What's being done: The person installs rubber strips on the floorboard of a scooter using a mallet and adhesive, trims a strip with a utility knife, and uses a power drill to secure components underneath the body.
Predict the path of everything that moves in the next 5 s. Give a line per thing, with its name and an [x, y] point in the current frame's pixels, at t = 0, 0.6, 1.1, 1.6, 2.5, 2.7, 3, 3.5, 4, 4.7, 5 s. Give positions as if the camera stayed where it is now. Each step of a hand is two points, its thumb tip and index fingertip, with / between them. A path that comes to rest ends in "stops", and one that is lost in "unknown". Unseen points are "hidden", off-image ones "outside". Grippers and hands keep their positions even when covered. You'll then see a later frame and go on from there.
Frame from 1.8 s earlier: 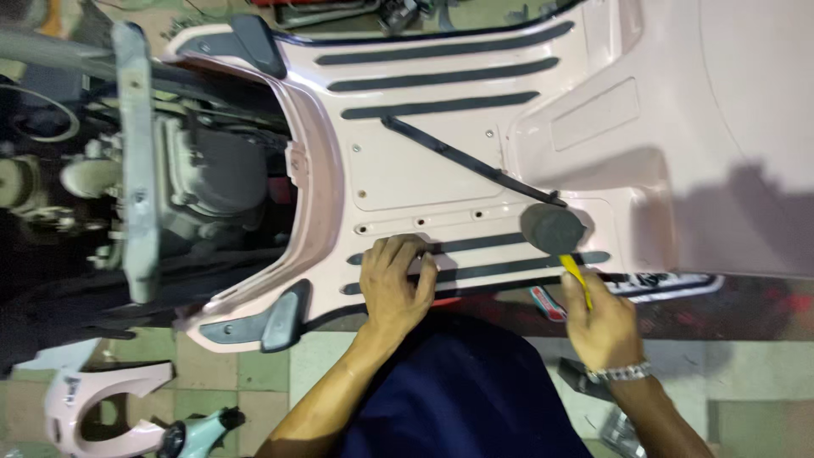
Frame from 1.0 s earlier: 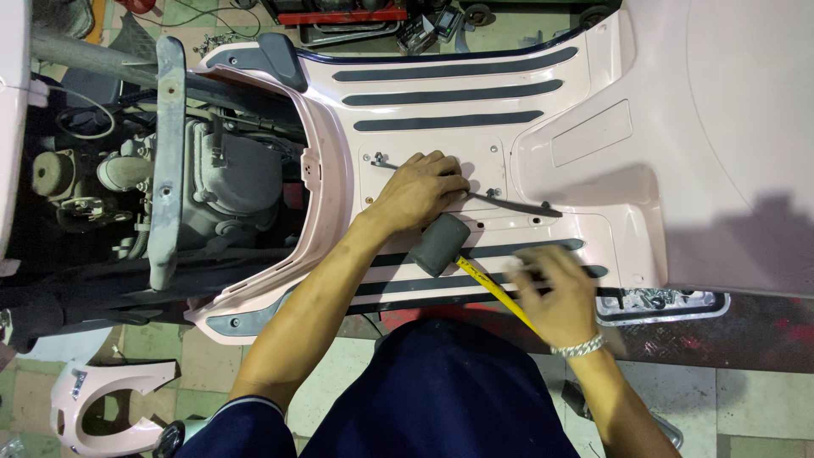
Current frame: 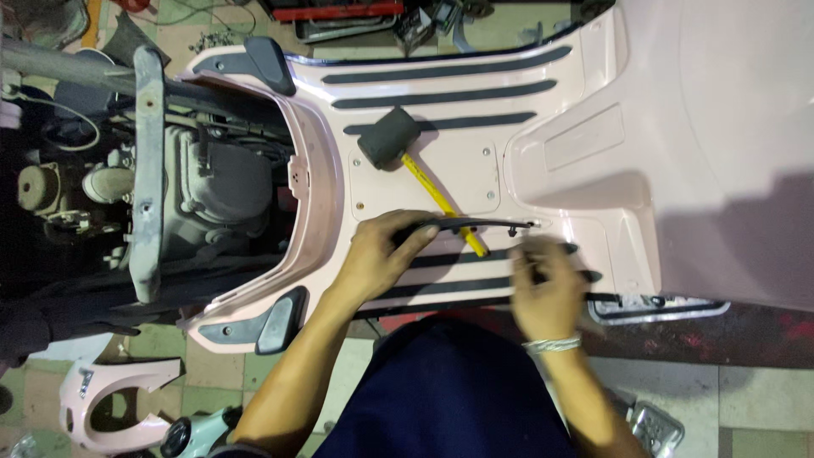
black rubber strip: [455, 221] [477, 215] [474, 215] [455, 226] [441, 230] [441, 229] [447, 227] [459, 229] [460, 225] [464, 227] [451, 228]
left hand: [433, 230]/[433, 215] [463, 200]/[462, 197] [467, 215]/[463, 189] [451, 235]/[448, 217] [515, 238]/[524, 226] [517, 243]/[525, 226] [521, 249]/[526, 231] [464, 240]/[473, 222] [455, 234]/[462, 223] [453, 247]/[466, 224] [462, 263]/[463, 244]
right hand: [512, 246]/[520, 233] [545, 229]/[548, 218] [545, 229]/[549, 221] [536, 225]/[533, 222] [537, 241]/[536, 229] [539, 243]/[539, 230] [540, 238]/[542, 235] [517, 239]/[517, 226] [506, 233]/[482, 223] [497, 238]/[481, 228] [482, 251]/[488, 244]

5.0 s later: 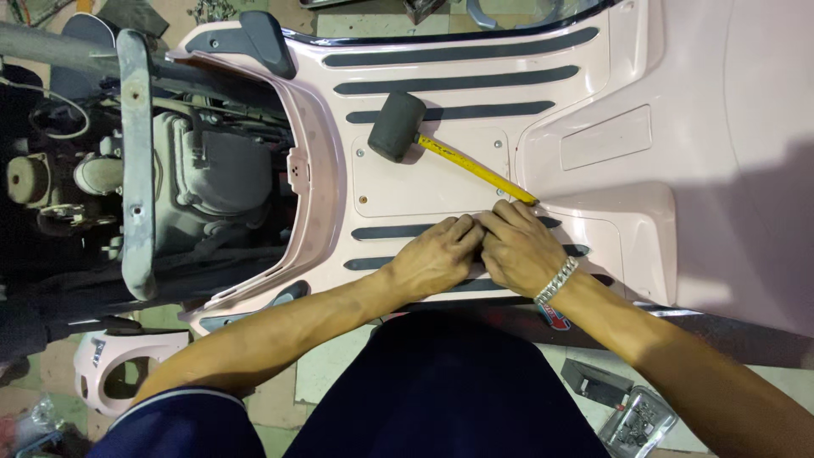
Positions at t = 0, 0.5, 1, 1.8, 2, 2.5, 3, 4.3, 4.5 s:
rubber mallet with yellow handle: [434, 148] [434, 148] [434, 148] [434, 148] [434, 148] [434, 148] [434, 148] [390, 230] [395, 230]
black rubber strip: [458, 226] [442, 253] [429, 246] [445, 235] [437, 237] [439, 250] [442, 246] [427, 246] [427, 246]
left hand: [468, 263]/[469, 242] [422, 258]/[435, 232] [400, 254]/[409, 241] [401, 278]/[401, 257] [394, 269]/[399, 242] [349, 236]/[348, 232] [350, 243]/[351, 233] [301, 273]/[298, 265] [308, 271]/[307, 265]
right hand: [489, 251]/[495, 244] [465, 261]/[462, 240] [447, 241]/[422, 236] [427, 265]/[421, 251] [435, 264]/[426, 247] [365, 240]/[372, 227] [367, 240]/[376, 226] [393, 250]/[405, 249] [382, 252]/[400, 252]

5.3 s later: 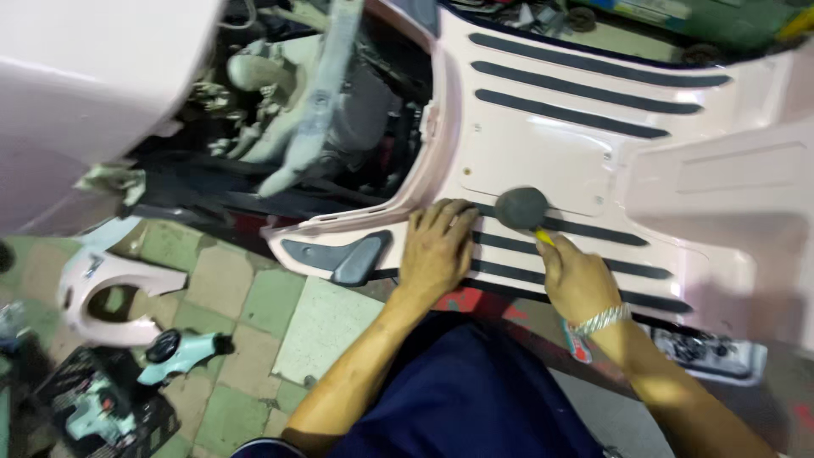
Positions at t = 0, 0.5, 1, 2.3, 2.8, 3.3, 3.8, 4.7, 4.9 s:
rubber mallet with yellow handle: [539, 233] [574, 239] [615, 256] [545, 241] [518, 231] [479, 234] [512, 316] [608, 141] [628, 139]
left hand: [470, 241]/[476, 212] [480, 240]/[490, 210] [485, 239]/[494, 210] [471, 229]/[474, 205] [443, 230]/[443, 211] [432, 236]/[431, 228] [487, 254]/[491, 213] [540, 148]/[535, 105] [544, 150]/[538, 107]
right hand: [540, 245]/[543, 246] [574, 254]/[583, 260] [615, 272]/[621, 292] [548, 250]/[555, 257] [519, 234]/[530, 241] [480, 243]/[490, 243] [505, 323]/[508, 330] [615, 151]/[609, 165] [621, 159]/[616, 172]

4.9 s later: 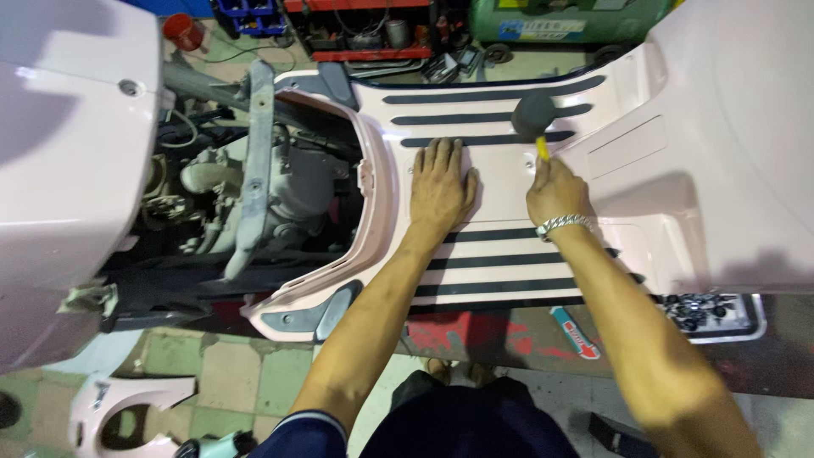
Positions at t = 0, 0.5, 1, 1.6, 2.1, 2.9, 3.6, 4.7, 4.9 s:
rubber mallet with yellow handle: [541, 142] [474, 142] [501, 132] [436, 137] [456, 149] [520, 328] [529, 314] [531, 319] [537, 323]
teal and red utility knife: [575, 332] [575, 332] [575, 332] [575, 332] [575, 332] [575, 332] [575, 332] [575, 346] [629, 371]
left hand: [471, 171]/[454, 138] [435, 167]/[421, 142] [434, 168]/[419, 138] [407, 172]/[387, 140] [431, 161]/[420, 133] [476, 183]/[478, 155] [510, 355]/[515, 335] [540, 379]/[533, 373] [556, 341]/[548, 338]
right hand: [538, 160]/[541, 172] [481, 152]/[489, 166] [502, 147]/[507, 168] [442, 159]/[450, 167] [474, 169]/[474, 172] [513, 324]/[524, 330] [547, 339]/[553, 325] [556, 351]/[579, 343] [600, 371]/[604, 371]

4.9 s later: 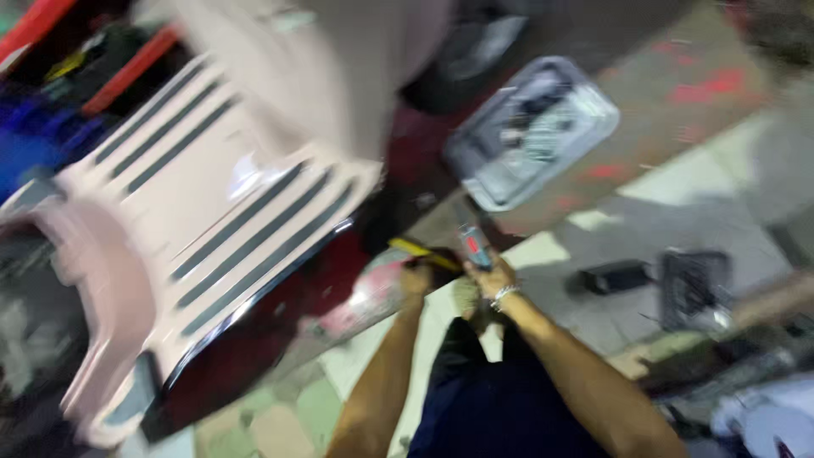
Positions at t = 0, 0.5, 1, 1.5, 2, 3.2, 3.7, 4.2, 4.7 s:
rubber mallet with yellow handle: [404, 247] [480, 216] [671, 122] outside outside outside outside outside [48, 37]
teal and red utility knife: [474, 244] [637, 180] [767, 84] outside outside outside outside outside outside
left hand: [425, 253]/[424, 253] [496, 230]/[499, 238] [697, 141]/[677, 149] outside outside outside outside outside [52, 30]/[74, 40]
right hand: [463, 258]/[476, 253] [641, 188]/[633, 224] [768, 84]/[752, 123] outside outside outside outside outside outside

